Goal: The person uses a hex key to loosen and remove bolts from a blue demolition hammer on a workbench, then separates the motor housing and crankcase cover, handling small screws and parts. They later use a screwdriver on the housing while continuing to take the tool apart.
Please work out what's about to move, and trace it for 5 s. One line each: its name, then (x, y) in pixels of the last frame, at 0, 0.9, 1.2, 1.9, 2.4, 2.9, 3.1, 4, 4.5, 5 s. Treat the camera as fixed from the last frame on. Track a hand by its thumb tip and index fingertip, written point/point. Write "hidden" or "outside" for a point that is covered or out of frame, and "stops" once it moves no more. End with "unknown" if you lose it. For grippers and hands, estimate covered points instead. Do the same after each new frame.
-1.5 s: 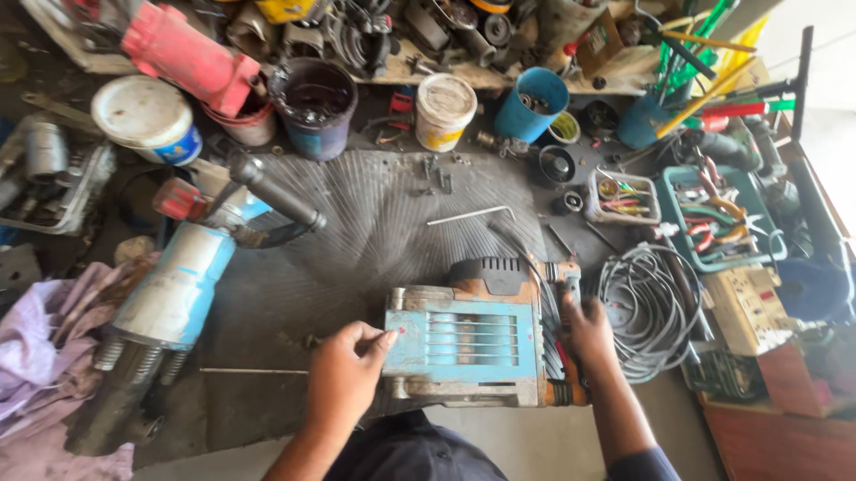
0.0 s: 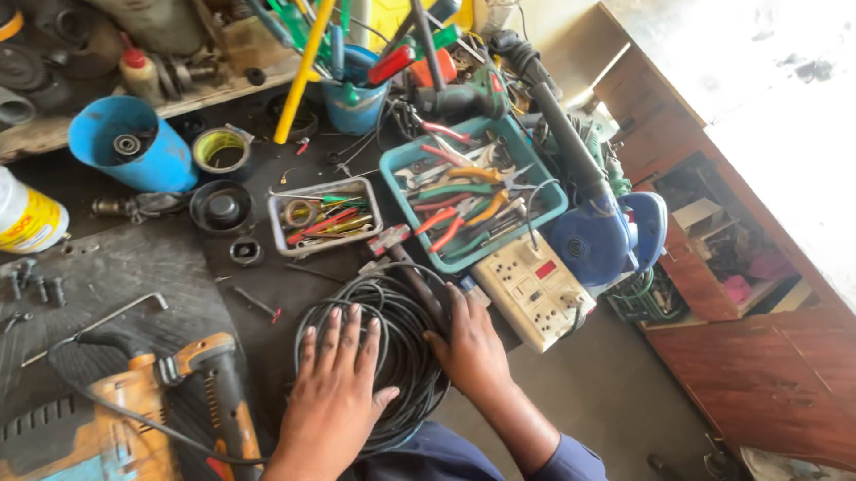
hammer with reddish head and dark handle: (412, 277) (403, 264) (406, 265) (393, 314) (385, 314) (388, 310) (392, 309) (436, 285) (327, 417) (205, 420)
coiled black power cable: (374, 358) (353, 349) (355, 344) (348, 346) stops
left hand: (397, 391)/(376, 312) (387, 361)/(364, 296) (382, 369)/(359, 302) (435, 171)/(408, 158) (410, 47)/(405, 16) (418, 37)/(402, 27) outside outside outside outside
right hand: (430, 336)/(449, 285) (422, 313)/(435, 280) (429, 293)/(431, 290) (404, 362)/(408, 341) (403, 362)/(412, 350) (403, 355)/(409, 339) (403, 351)/(408, 340) (424, 326)/(424, 316) (306, 472)/(312, 454) outside/(201, 461)

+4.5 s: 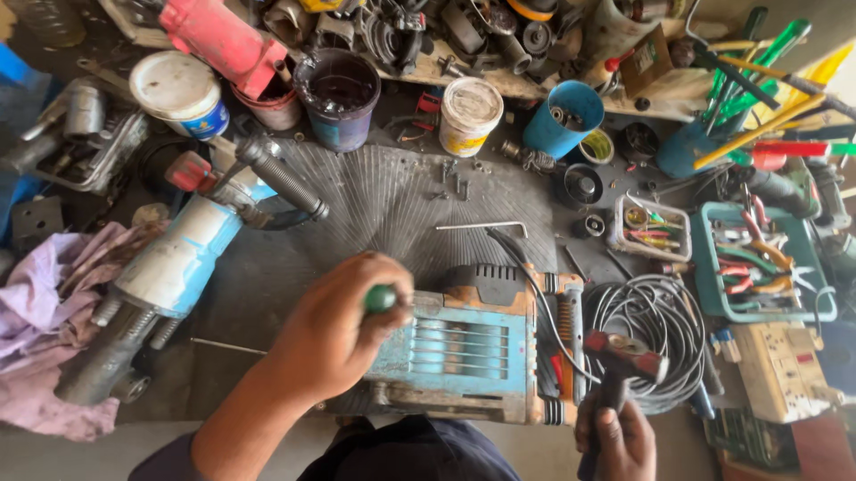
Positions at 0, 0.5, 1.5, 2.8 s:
hammer with reddish head and dark handle: (615, 381) (581, 336) (481, 283) (517, 327)
green-handled screwdriver: (380, 299) (392, 268) hidden (381, 297)
left hand: (413, 313)/(398, 289) (419, 287)/(413, 265) (439, 270)/(442, 243) (417, 308)/(412, 303)
right hand: (608, 411)/(590, 401) (579, 372)/(588, 362) (534, 337)/(548, 283) (517, 358)/(522, 373)

